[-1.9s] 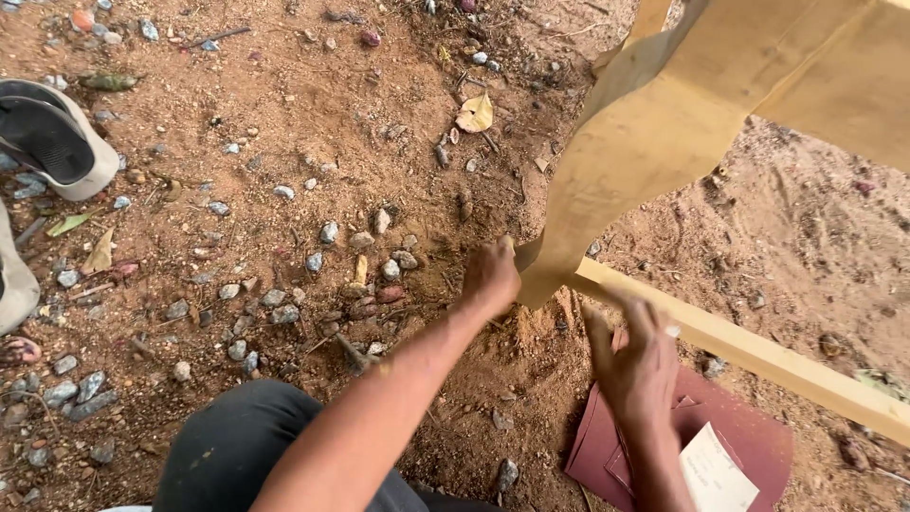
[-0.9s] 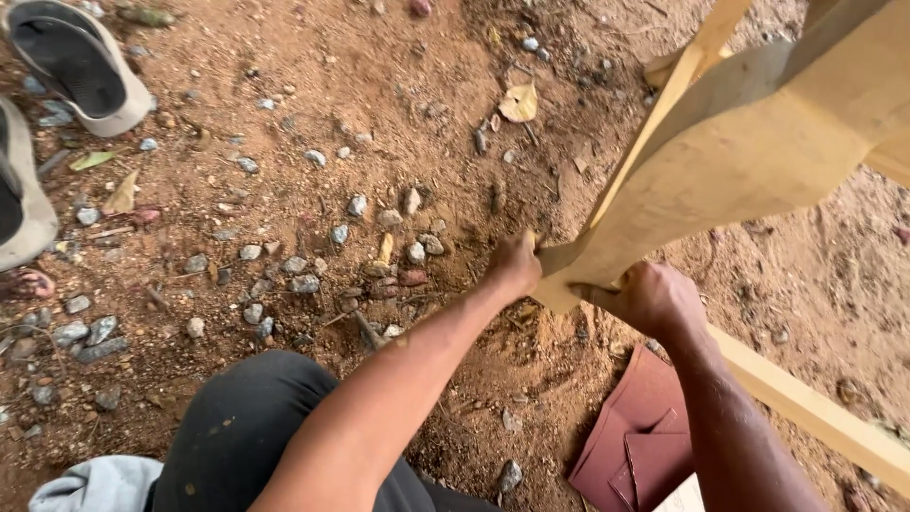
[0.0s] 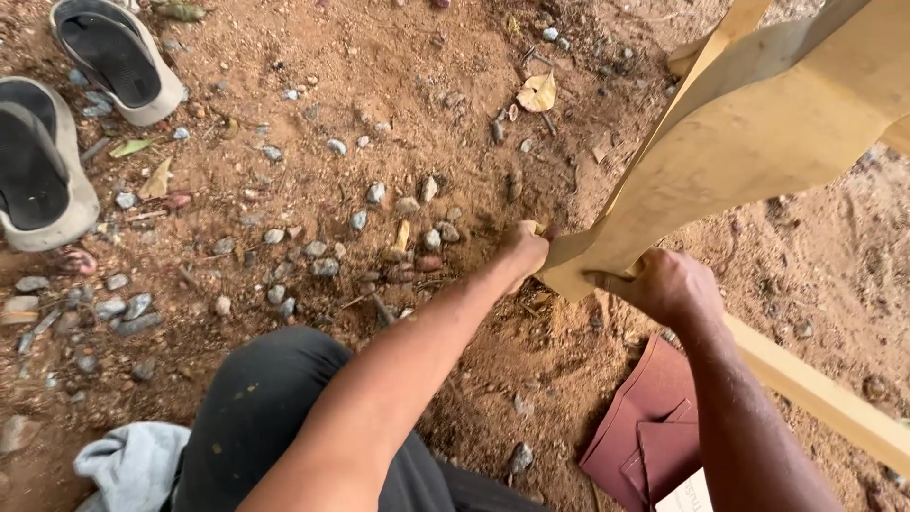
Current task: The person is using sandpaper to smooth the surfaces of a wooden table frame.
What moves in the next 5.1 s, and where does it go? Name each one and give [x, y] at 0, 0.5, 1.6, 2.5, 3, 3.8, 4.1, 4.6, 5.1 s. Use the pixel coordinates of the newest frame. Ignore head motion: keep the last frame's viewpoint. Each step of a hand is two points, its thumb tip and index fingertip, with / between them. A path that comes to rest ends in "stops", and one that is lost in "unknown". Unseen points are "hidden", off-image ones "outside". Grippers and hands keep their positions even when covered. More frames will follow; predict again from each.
small piece of maroon sandpaper: [537, 230] [540, 234] [532, 245] [535, 238] [545, 228] [541, 239] [538, 250] [539, 251] [537, 243]
left hand: [542, 245]/[551, 236] [539, 243]/[544, 242] [532, 255]/[534, 248] [540, 248]/[545, 245] [544, 238]/[551, 242] [543, 240]/[546, 246] [535, 268]/[542, 266] [532, 263]/[537, 262] [534, 251]/[539, 248]
right hand: [593, 287]/[633, 284] [594, 287]/[633, 282] [589, 285]/[638, 297] [591, 287]/[630, 278] [592, 288]/[640, 289] [596, 285]/[639, 280] [594, 285]/[634, 275] [596, 287]/[647, 298] [596, 285]/[632, 280]

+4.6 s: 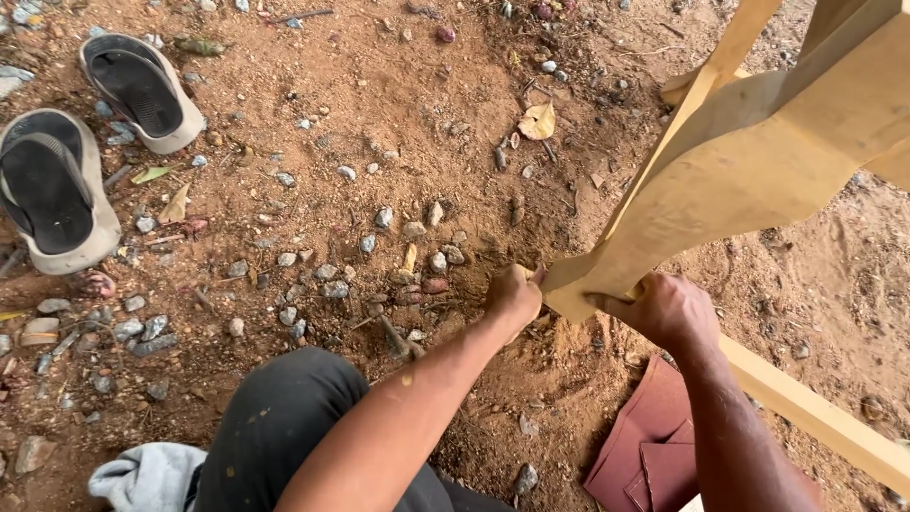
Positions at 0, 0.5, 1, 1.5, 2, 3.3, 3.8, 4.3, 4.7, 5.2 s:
small piece of maroon sandpaper: [536, 276] [534, 268] [538, 267] [538, 249] [542, 259] stops
left hand: [530, 287]/[534, 286] [531, 275]/[536, 272] [534, 277]/[539, 273] [538, 263]/[546, 262] [537, 276]/[541, 268] [533, 281]/[536, 273] [538, 276]/[542, 269] [535, 280]/[540, 280] [538, 275]/[542, 270] [535, 275]/[542, 271]
right hand: [592, 310]/[642, 321] [592, 308]/[627, 303] [590, 313]/[628, 309] [587, 308]/[631, 310] [592, 309]/[636, 323] [584, 312]/[630, 315] [592, 310]/[626, 297] [594, 307]/[632, 301] [596, 306]/[640, 309] [597, 308]/[641, 309]

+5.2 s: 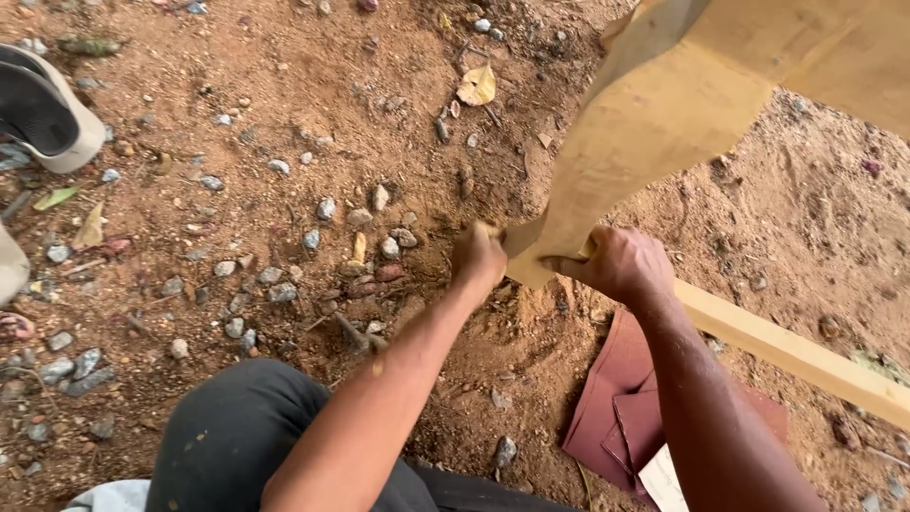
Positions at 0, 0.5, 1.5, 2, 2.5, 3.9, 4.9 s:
small piece of maroon sandpaper: [496, 233] [488, 244] [497, 241] [492, 250] [492, 216] [536, 214] [658, 334]
left hand: [490, 244]/[497, 239] [493, 249]/[492, 251] [493, 251]/[498, 249] [489, 258]/[490, 246] [491, 218]/[471, 234] [545, 256]/[528, 224] [564, 295]/[550, 270]
right hand: [552, 270]/[595, 265] [548, 276]/[590, 264] [547, 277]/[586, 265] [550, 275]/[586, 259] [542, 338]/[585, 289] outside [667, 372]/[662, 368]

